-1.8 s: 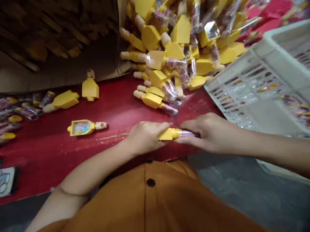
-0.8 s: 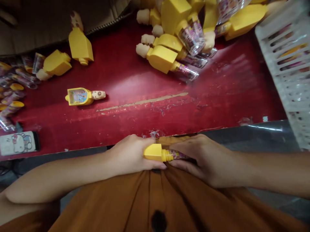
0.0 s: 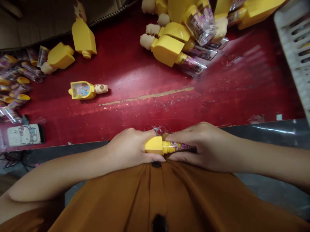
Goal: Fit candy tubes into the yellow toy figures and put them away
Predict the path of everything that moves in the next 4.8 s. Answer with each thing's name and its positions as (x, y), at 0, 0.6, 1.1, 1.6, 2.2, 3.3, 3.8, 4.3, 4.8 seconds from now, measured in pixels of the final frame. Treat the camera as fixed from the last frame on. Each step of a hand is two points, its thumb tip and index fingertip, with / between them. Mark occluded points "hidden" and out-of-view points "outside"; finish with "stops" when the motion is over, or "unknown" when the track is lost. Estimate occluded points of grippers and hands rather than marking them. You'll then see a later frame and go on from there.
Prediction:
yellow toy figure: (154, 145) (155, 144) (155, 138) (154, 132) (149, 127) (140, 13) stops
clear candy tube with yellow cap: (179, 147) (179, 144) (174, 138) (177, 133) (172, 126) (163, 24) stops
yellow toy figure: (84, 90) (84, 90) (84, 90) (84, 90) (84, 90) hidden (125, 87) (122, 80) (112, 93)
clear candy tube with yellow cap: hidden hidden hidden hidden hidden hidden hidden (188, 107) (150, 110)
left hand: (163, 159)/(151, 146) (162, 155)/(151, 142) (160, 146)/(149, 134) (160, 139)/(149, 129) (151, 126)/(145, 119) unknown
right hand: (173, 154)/(168, 151) (176, 153)/(172, 150) (173, 143)/(174, 136) (170, 140)/(175, 135) (165, 129)/(166, 128) unknown

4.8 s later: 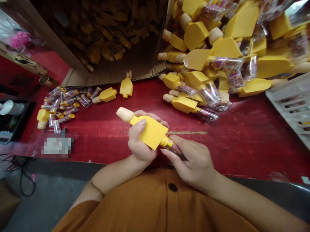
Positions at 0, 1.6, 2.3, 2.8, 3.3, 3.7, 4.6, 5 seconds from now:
yellow toy figure: (150, 131) (193, 70) (180, 77) stops
clear candy tube with yellow cap: (174, 148) (210, 81) (194, 90) stops
yellow toy figure: (126, 86) (126, 86) (125, 85) (150, 97) (154, 118) (155, 125) (156, 122) outside
clear candy tube with yellow cap: hidden hidden hidden hidden (212, 131) (175, 142) (173, 135) (285, 29)
left hand: (145, 121)/(145, 117) (129, 95)/(118, 84) (132, 92)/(125, 89) (141, 99)/(144, 88) (151, 103)/(151, 105) (149, 110)/(147, 112) (151, 108)/(149, 110) (115, 87)/(105, 84)
right hand: (165, 150)/(166, 139) (209, 86)/(211, 76) unknown

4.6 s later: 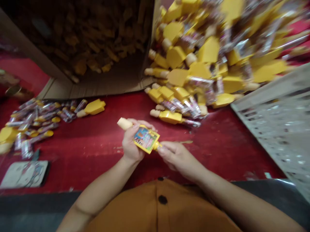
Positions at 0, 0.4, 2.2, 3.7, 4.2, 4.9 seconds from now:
yellow toy figure: (145, 139) (228, 30) (215, 70) (215, 70) (215, 70) hidden
clear candy tube with yellow cap: (162, 148) (232, 66) (217, 91) (217, 91) (217, 91) hidden
yellow toy figure: (94, 107) (91, 105) (155, 137) hidden (167, 152) (196, 6)
clear candy tube with yellow cap: hidden hidden (223, 139) hidden (180, 153) (215, 20)
left hand: (139, 126)/(137, 127) (102, 102)/(90, 100) (161, 141)/(161, 132) unknown
right hand: (155, 150)/(157, 159) (228, 69)/(226, 60) (212, 145)/(202, 134) unknown

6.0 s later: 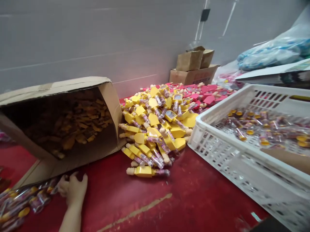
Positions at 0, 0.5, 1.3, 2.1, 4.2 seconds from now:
heap of yellow toy figures with candy tubes: (155, 126) (155, 126) (153, 125) (150, 117) (160, 112)
left hand: (84, 172)/(77, 173) (89, 175)/(87, 173) (152, 171)/(146, 152) (145, 153)/(140, 141) outside

